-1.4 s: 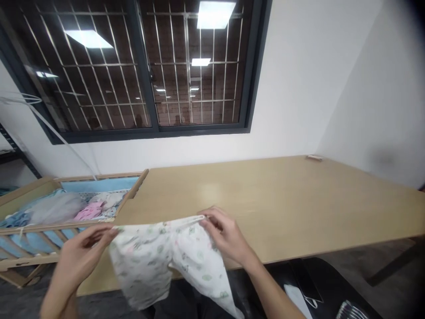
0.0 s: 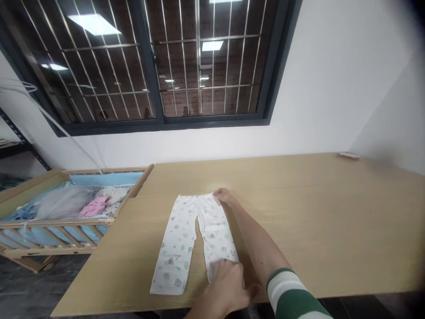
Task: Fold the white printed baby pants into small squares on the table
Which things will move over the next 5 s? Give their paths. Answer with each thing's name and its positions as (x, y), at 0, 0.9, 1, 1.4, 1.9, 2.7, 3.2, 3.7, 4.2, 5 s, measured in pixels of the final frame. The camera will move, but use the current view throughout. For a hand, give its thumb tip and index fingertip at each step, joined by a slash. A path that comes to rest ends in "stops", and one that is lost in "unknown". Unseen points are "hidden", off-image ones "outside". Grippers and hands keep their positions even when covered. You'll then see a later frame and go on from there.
white printed baby pants: (194, 232) (177, 240) (172, 241) (165, 246) (164, 241) (164, 241) (164, 241) (185, 258) (191, 229) (192, 226)
left hand: (256, 285)/(240, 284) (204, 277)/(210, 269) (186, 277)/(191, 274) (146, 282)/(153, 277) (183, 302)/(182, 280) (204, 308)/(197, 278) (177, 309)/(182, 290) unknown
right hand: (214, 195)/(215, 197) (204, 188)/(206, 184) (197, 187)/(199, 183) (179, 193)/(178, 189) (150, 279)/(140, 258) (182, 201)/(179, 193) (191, 306)/(185, 282) (207, 304)/(200, 296) (197, 204)/(197, 205) (182, 232)/(175, 221)

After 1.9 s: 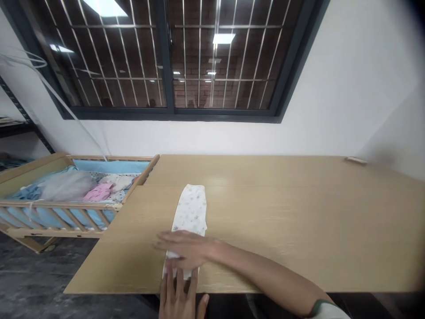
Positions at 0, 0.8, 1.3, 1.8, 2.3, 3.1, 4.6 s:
white printed baby pants: (189, 222) (189, 222) (189, 222) (213, 244) (203, 220) (203, 217) (204, 203)
left hand: (194, 290)/(194, 268) (214, 296)/(208, 267) (193, 295)/(197, 278) unknown
right hand: (166, 265)/(154, 243) (192, 192)/(188, 184) (208, 293)/(200, 270) (229, 291)/(220, 283) (208, 196)/(208, 196) (193, 222)/(185, 211) (212, 199)/(214, 193)

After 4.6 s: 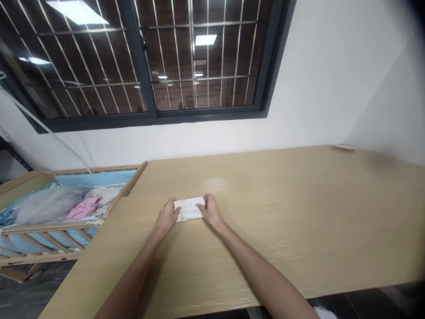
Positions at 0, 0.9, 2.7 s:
left hand: (179, 205)/(177, 198) (186, 217)/(180, 202) unknown
right hand: (200, 203)/(202, 196) (198, 211)/(198, 196) (187, 222)/(179, 215)

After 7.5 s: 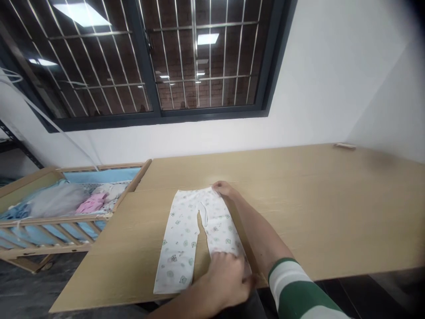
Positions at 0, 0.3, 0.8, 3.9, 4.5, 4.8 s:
white printed baby pants: (199, 230) (198, 231) (187, 234) (191, 246) (193, 225) (191, 224)
left hand: (255, 271)/(241, 268) (252, 275)/(245, 273) (211, 265)/(213, 286) (168, 286)/(178, 274) (183, 202)/(185, 202) (200, 250)/(194, 236)
right hand: (213, 188)/(215, 188) (213, 189)/(215, 187) (205, 183)/(207, 180) (212, 287)/(201, 277) (199, 200)/(196, 203) (182, 228)/(175, 214)

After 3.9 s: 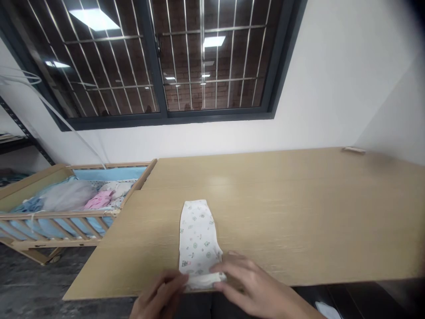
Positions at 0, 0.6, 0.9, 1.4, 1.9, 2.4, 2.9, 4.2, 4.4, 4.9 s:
white printed baby pants: (199, 243) (198, 224) (197, 222) (197, 222) (197, 222) (198, 217) (196, 209) (196, 207) stops
left hand: (175, 281)/(185, 270) (188, 201)/(190, 201) (205, 249)/(198, 235) (205, 260)/(200, 239) (189, 247)/(193, 240) (185, 235)/(187, 235) (182, 209)/(179, 213) (195, 212)/(187, 198) (197, 212)/(191, 198) (190, 213)/(193, 204)
right hand: (218, 283)/(207, 273) (204, 200)/(201, 203) (188, 227)/(181, 212) (186, 216)/(179, 206) (192, 205)/(188, 199) (211, 238)/(204, 229) (206, 200)/(203, 200) (201, 207)/(201, 195) (201, 208)/(199, 194) (207, 209)/(200, 198)

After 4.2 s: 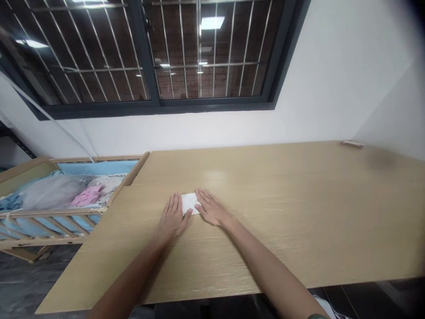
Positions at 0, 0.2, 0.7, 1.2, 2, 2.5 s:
left hand: (189, 209)/(180, 195) (190, 210)/(184, 194) (184, 211)/(187, 201) (187, 207)/(184, 197) (203, 231)/(206, 219) (209, 237)/(204, 215)
right hand: (195, 205)/(195, 191) (195, 206)/(194, 190) (202, 206)/(195, 194) (200, 190)/(209, 184) (186, 215)/(176, 205) (193, 201)/(188, 193)

